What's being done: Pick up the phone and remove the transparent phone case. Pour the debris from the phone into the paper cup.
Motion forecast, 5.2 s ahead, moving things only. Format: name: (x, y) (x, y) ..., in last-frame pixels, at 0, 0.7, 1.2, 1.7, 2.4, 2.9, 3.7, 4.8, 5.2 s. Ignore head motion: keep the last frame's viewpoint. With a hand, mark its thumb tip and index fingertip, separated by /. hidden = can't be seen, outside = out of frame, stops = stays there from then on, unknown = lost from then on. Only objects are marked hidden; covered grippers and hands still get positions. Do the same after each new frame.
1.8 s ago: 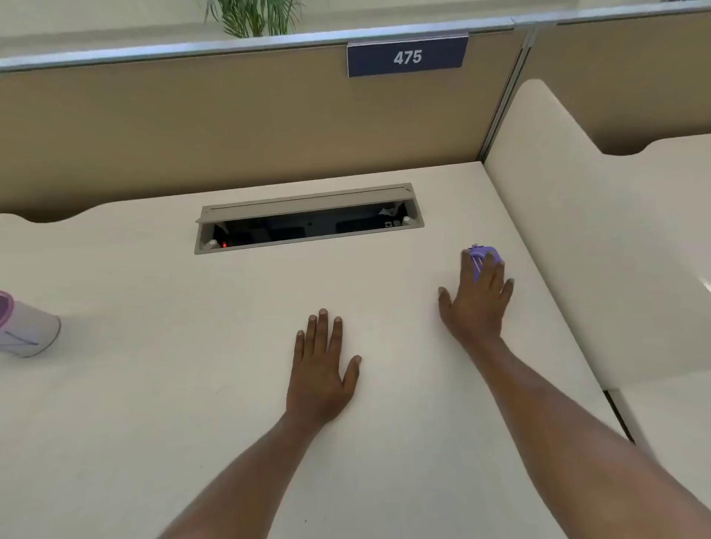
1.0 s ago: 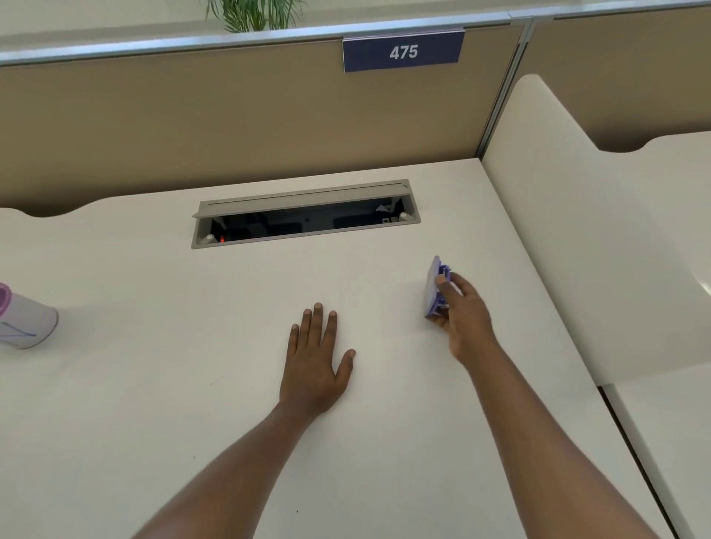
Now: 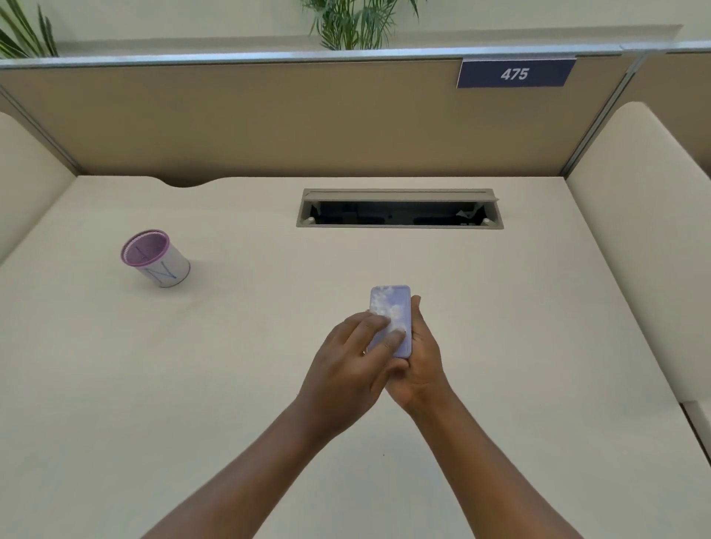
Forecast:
purple phone-like hole punch: (392, 320) (389, 327) (398, 334) (404, 346) (452, 361) (485, 373) (457, 358) (195, 279) (124, 257)
transparent plastic case: (391, 319) (388, 326) (396, 332) (401, 341) (368, 294) (410, 352) (408, 346) stops
left hand: (394, 349)/(390, 329) (385, 360)/(381, 339) (394, 370)/(387, 328) (406, 386)/(386, 293) (354, 293)/(389, 299) (407, 356)/(404, 369) (433, 353)/(435, 326) (180, 288)/(187, 258) (106, 263)/(113, 241)
right hand: (410, 298)/(372, 304) (403, 304)/(368, 311) (405, 307)/(371, 307) (415, 315)/(376, 322) (463, 339)/(427, 339) (496, 352)/(462, 355) (472, 323)/(426, 335) (237, 277)/(226, 298) (177, 319)/(203, 289)

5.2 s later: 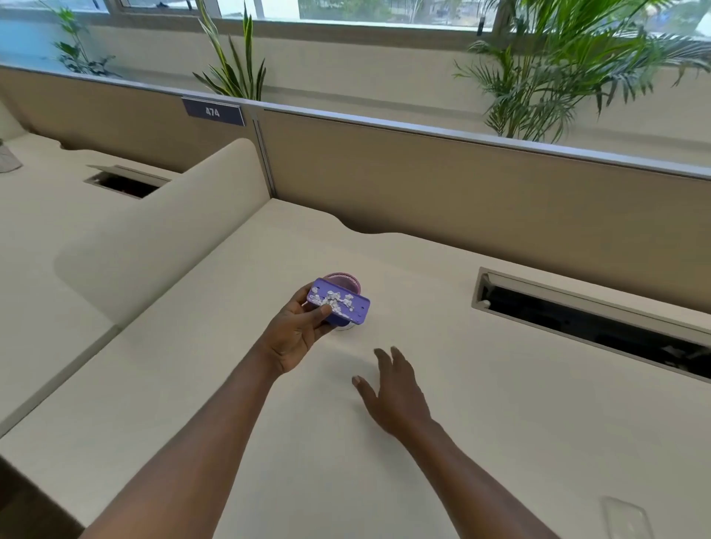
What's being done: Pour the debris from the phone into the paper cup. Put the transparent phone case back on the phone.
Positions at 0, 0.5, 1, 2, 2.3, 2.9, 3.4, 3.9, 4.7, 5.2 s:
purple phone-like hole punch: (339, 302) (313, 266) (319, 271) (332, 273) (331, 274) (327, 273) (319, 279) (368, 326) (599, 486) outside
transparent plastic case: (628, 521) (628, 521) (628, 521) (628, 521) (628, 521) (628, 521) (628, 521) (628, 521) (628, 521) outside
left hand: (328, 305)/(331, 282) (307, 273)/(307, 251) (313, 281)/(314, 255) (328, 286)/(338, 256) (328, 289)/(337, 259) (326, 282)/(328, 253) (310, 280)/(304, 264) (354, 324)/(361, 305) (561, 441)/(566, 442) outside/(624, 485)
right hand: (357, 376)/(379, 348) (336, 394)/(367, 347) (336, 394)/(367, 347) (336, 393)/(367, 346) (336, 393)/(366, 346) (336, 394)/(367, 347) (339, 394)/(367, 349) (407, 343)/(386, 357) (627, 476)/(563, 462) outside

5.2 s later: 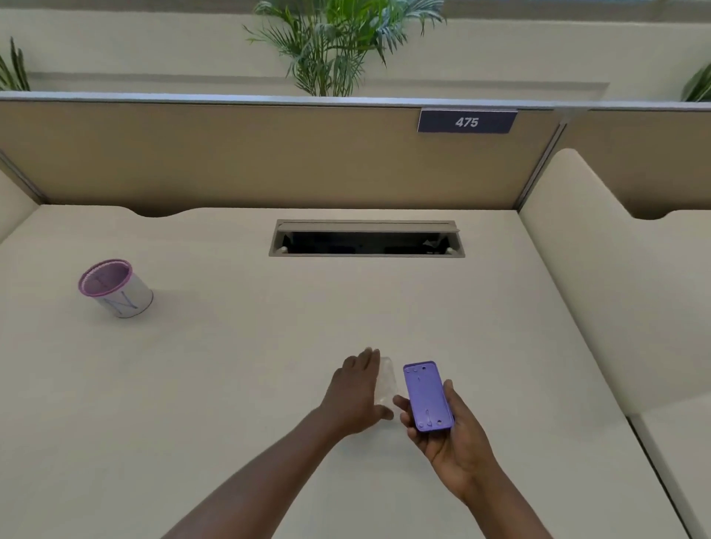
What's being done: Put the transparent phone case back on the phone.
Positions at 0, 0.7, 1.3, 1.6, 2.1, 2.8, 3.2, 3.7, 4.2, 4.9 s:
purple phone-like hole punch: (428, 396) (432, 396) (424, 383) (426, 385) (415, 395) (415, 392) (414, 379) (406, 367) (397, 370) (402, 384)
transparent plastic case: (384, 383) (405, 357) (417, 382) (418, 381) (407, 393) (407, 389) (406, 378) (400, 365) (391, 367) (395, 380)
left hand: (390, 410)/(374, 348) (397, 351)/(399, 349) (437, 414)/(425, 380) (439, 411)/(428, 364) (407, 350)/(416, 346) (407, 353)/(412, 352) (379, 344)/(393, 353) (386, 363)/(395, 352) (395, 396)/(388, 351) (408, 400)/(393, 328)
right hand: (444, 383)/(410, 387) (447, 383)/(414, 389) (436, 367)/(402, 367) (439, 363)/(404, 361) (423, 379)/(399, 365) (426, 371)/(394, 370) (430, 361)/(396, 361) (424, 352)/(385, 356) (413, 352)/(376, 356) (407, 363)/(388, 343)

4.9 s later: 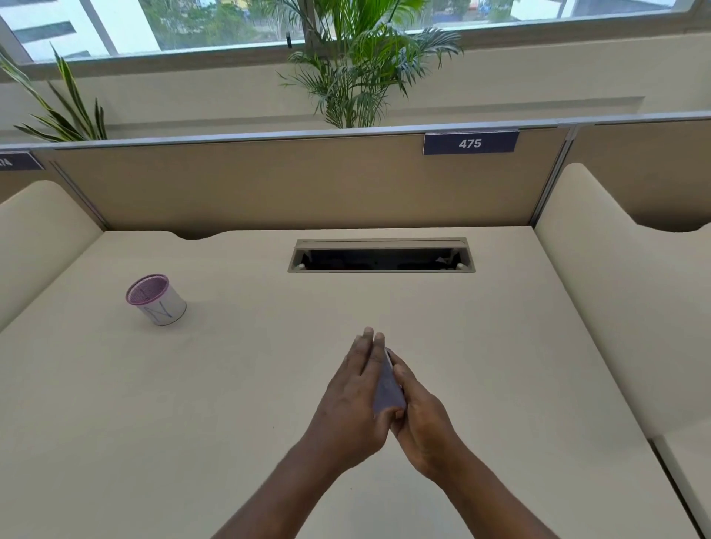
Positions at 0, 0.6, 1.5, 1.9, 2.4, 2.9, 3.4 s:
purple phone-like hole punch: (389, 385) (392, 371) (394, 350) (402, 349) (440, 340) (536, 297) (528, 296)
transparent plastic case: (388, 383) (391, 368) (392, 347) (401, 348) (439, 339) hidden hidden
left hand: (394, 399)/(379, 330) (401, 391)/(383, 320) (358, 334)/(360, 338) (368, 340)/(374, 340) (400, 331)/(402, 334) (423, 371)/(406, 338) (422, 372)/(407, 338)
right hand: (396, 366)/(379, 346) (403, 354)/(382, 338) (399, 377)/(399, 334) (412, 376)/(408, 336) (460, 349)/(449, 336) (534, 320)/(530, 293) (540, 336)/(523, 316)

